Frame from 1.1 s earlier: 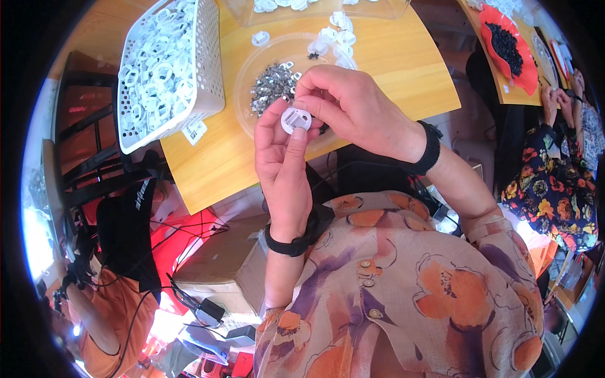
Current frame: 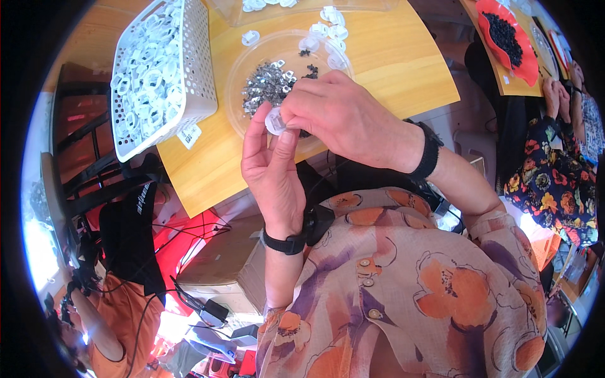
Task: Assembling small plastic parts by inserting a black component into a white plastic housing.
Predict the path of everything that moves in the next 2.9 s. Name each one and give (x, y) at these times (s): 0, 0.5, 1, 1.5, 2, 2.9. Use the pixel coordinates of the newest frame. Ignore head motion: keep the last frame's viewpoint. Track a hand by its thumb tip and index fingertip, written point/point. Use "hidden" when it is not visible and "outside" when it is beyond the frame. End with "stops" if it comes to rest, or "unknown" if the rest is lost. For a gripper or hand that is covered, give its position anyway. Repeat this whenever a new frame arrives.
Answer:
round white plastic housing: (277, 121) (274, 121) (263, 127) (267, 123) (264, 132) (265, 147)
left hand: (285, 132)/(265, 104) (276, 128)/(260, 104) (256, 132)/(251, 110) (262, 128)/(259, 104) (255, 137)/(257, 109) (261, 151)/(262, 128)
right hand: (296, 126)/(297, 122) (291, 109)/(291, 99) (274, 117)/(272, 114) (279, 112)/(277, 109) (278, 125)/(274, 124) (278, 140)/(272, 136)

